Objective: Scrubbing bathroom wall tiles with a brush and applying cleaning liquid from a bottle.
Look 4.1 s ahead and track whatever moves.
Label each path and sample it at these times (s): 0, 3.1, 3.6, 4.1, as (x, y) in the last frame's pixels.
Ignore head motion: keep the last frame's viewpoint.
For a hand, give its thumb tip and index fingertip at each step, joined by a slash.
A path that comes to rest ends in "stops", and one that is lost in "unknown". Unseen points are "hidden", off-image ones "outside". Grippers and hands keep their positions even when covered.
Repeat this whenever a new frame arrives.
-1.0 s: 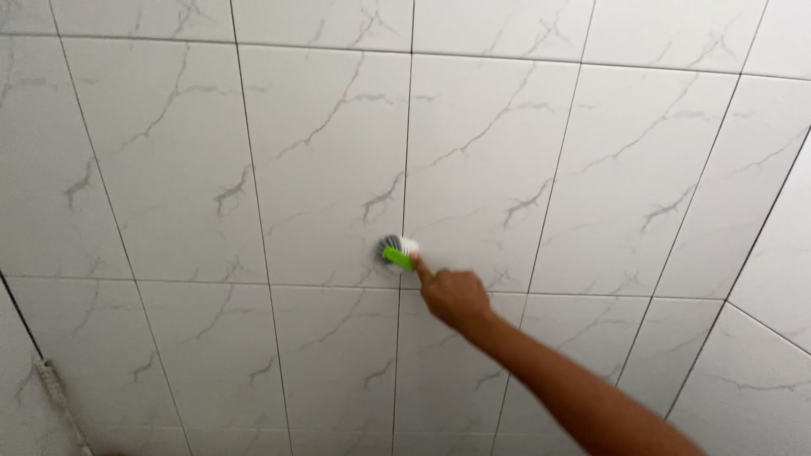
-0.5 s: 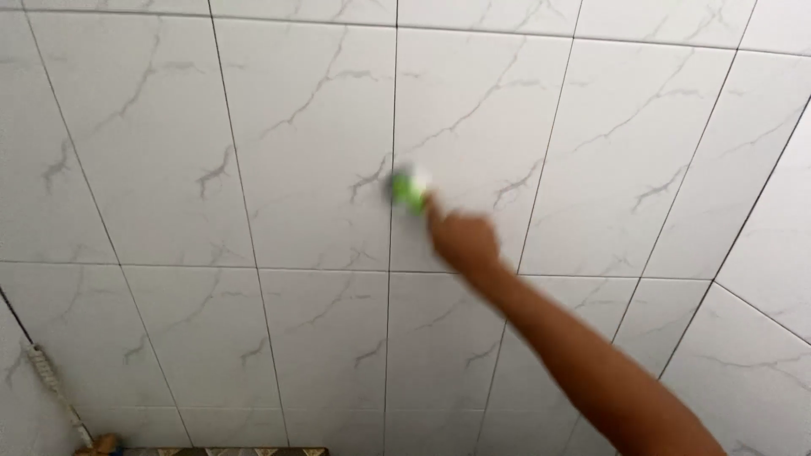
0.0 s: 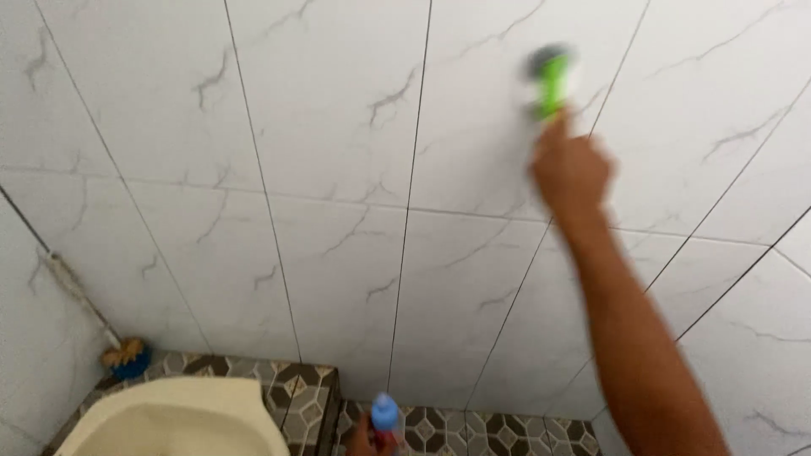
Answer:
green-handled scrub brush: (551, 91) (571, 103) (569, 80) (494, 109)
right hand: (553, 139)/(566, 107) (551, 133)/(564, 138) (565, 113)/(577, 112) (492, 136)/(518, 142)

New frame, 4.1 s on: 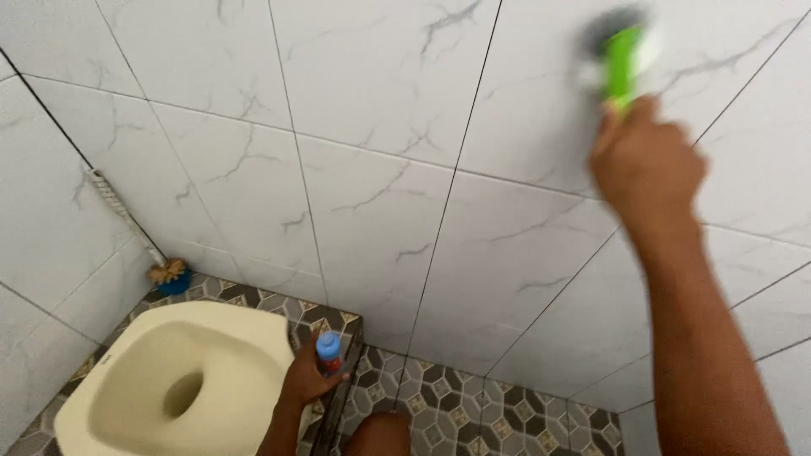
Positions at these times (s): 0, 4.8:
green-handled scrub brush: (620, 71) (588, 162)
right hand: (610, 109)/(640, 120) (615, 204)/(620, 195)

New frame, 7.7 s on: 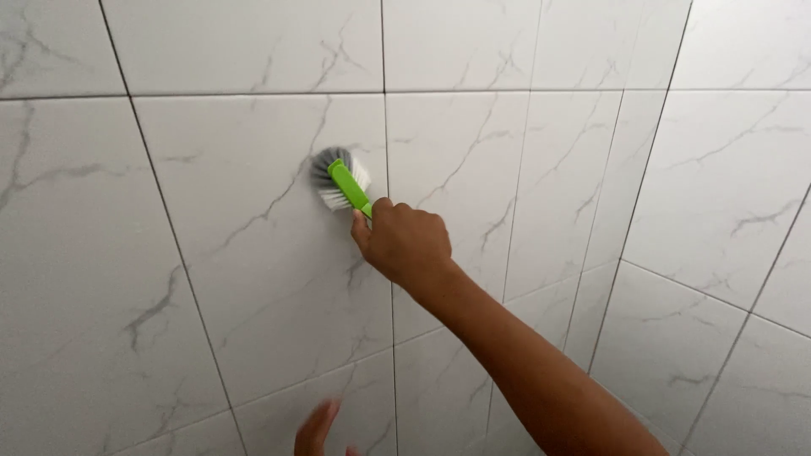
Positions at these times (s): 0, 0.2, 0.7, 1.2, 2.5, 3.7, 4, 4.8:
green-handled scrub brush: (350, 189) (520, 104) (339, 125) (401, 227) (538, 296) (489, 290) (424, 293) (434, 237)
left hand: (358, 440)/(336, 404) (351, 324)/(347, 301) (346, 294)/(322, 263) (347, 303)/(326, 268) (343, 316)/(348, 274) (314, 313)/(339, 289) (334, 312)/(344, 284) (343, 315)/(340, 284)
right hand: (357, 215)/(388, 234) (504, 120)/(517, 149) (346, 151)/(376, 182) (403, 250)/(429, 267) (529, 322)/(536, 321) (480, 302)/(481, 330) (428, 315)/(440, 334) (430, 259)/(451, 274)

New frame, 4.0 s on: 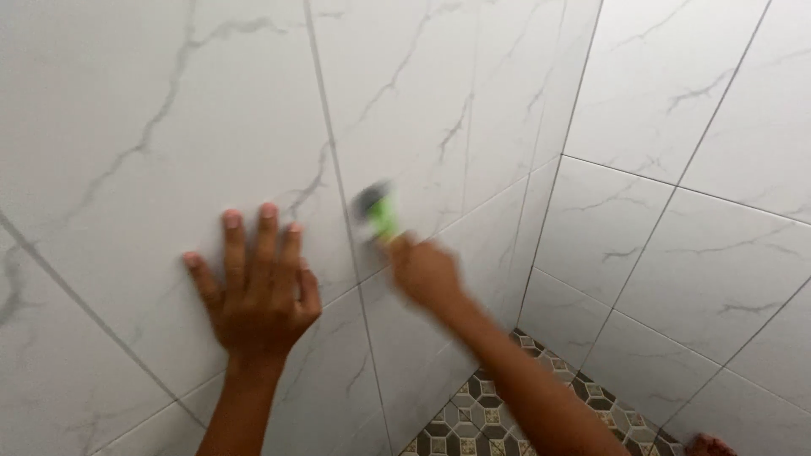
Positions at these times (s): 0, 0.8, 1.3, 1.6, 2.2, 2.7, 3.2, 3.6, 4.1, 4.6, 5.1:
green-handled scrub brush: (383, 220) (386, 155) (315, 175) (510, 81) outside outside (211, 33) outside outside (423, 51) (381, 134)
left hand: (290, 262)/(295, 226) (302, 263)/(291, 227) (290, 273)/(284, 229) (304, 273)/(288, 224) (322, 267)/(299, 221) (323, 271)/(308, 226) (311, 266)/(311, 228) (329, 258)/(316, 219) (329, 259)/(315, 220) (318, 261)/(281, 216) (318, 264)/(280, 222)
right hand: (392, 243)/(406, 260) (386, 181)/(409, 195) (318, 207)/(363, 212) (499, 95)/(522, 125) (503, 5)/(518, 45) outside/(433, 14) (229, 75)/(296, 117) outside/(488, 15) (519, 4)/(530, 48) (419, 81)/(429, 107) (392, 162)/(405, 179)

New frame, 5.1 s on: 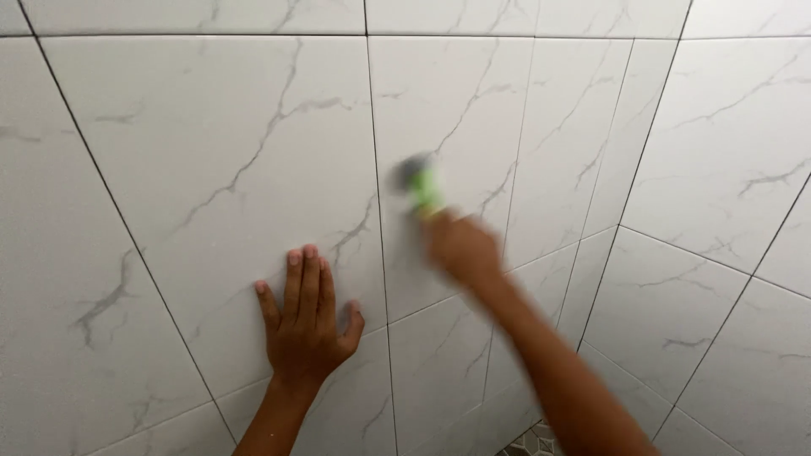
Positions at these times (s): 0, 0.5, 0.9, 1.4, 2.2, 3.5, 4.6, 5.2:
green-handled scrub brush: (424, 193) (382, 245) (562, 208) (456, 264) (536, 271) (400, 109) (435, 230) (464, 80)
left hand: (348, 299)/(322, 258) (355, 301)/(330, 259) (356, 301)/(337, 258) (332, 299)/(335, 266) (328, 282)/(336, 267) (324, 294)/(330, 261) (335, 296)/(331, 262) (333, 292)/(331, 259)
right hand: (430, 219)/(442, 235) (386, 270)/(403, 286) (549, 218)/(557, 244) (443, 282)/(461, 302) (525, 279)/(524, 301) (388, 130)/(406, 167) (428, 253)/(443, 272) (447, 99)/(467, 145)

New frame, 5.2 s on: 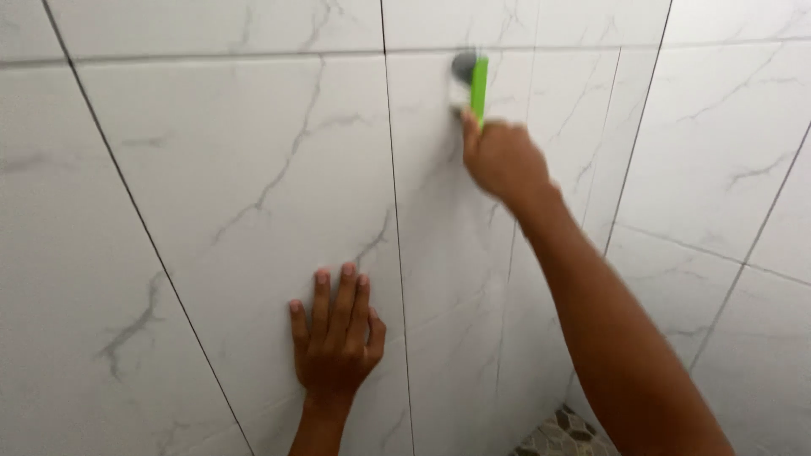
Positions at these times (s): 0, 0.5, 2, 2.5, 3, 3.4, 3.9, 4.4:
green-handled scrub brush: (476, 92) (495, 173) (523, 188) (520, 297) (552, 262) (418, 334) (392, 363) (430, 295)
left hand: (364, 305)/(361, 273) (369, 309)/(367, 275) (385, 314)/(370, 282) (385, 307)/(371, 276) (375, 309)/(370, 281) (360, 310)/(369, 286) (363, 315)/(375, 287) (362, 317)/(378, 284)
right hand: (463, 111)/(480, 154) (488, 193)/(504, 216) (515, 202)/(522, 230) (515, 313)/(524, 333) (555, 279)/(548, 276) (438, 358)/(432, 335) (405, 389)/(404, 367) (451, 334)/(451, 318)

